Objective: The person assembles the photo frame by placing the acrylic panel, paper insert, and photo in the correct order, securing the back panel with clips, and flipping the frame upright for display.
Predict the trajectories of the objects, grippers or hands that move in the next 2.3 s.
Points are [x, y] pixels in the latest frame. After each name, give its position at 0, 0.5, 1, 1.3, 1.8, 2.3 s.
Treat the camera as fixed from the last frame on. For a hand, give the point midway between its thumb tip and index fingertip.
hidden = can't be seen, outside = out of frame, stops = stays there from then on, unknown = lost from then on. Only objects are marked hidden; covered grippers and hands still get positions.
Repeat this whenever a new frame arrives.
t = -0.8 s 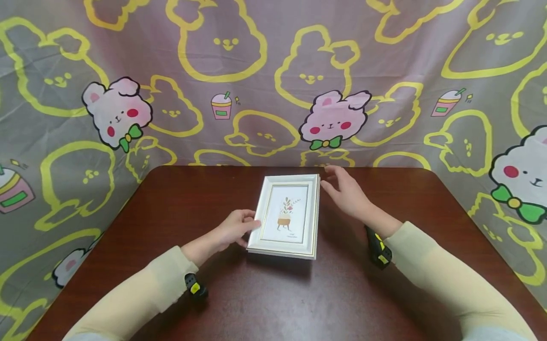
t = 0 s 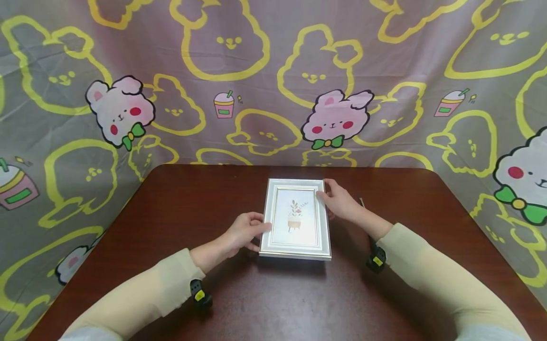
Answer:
white photo frame with plant picture: [296, 218] [297, 221] [296, 228] [295, 229] [294, 230] hidden
left hand: [270, 224] [270, 231] [270, 238] stops
right hand: [320, 187] [319, 192] [316, 198] stops

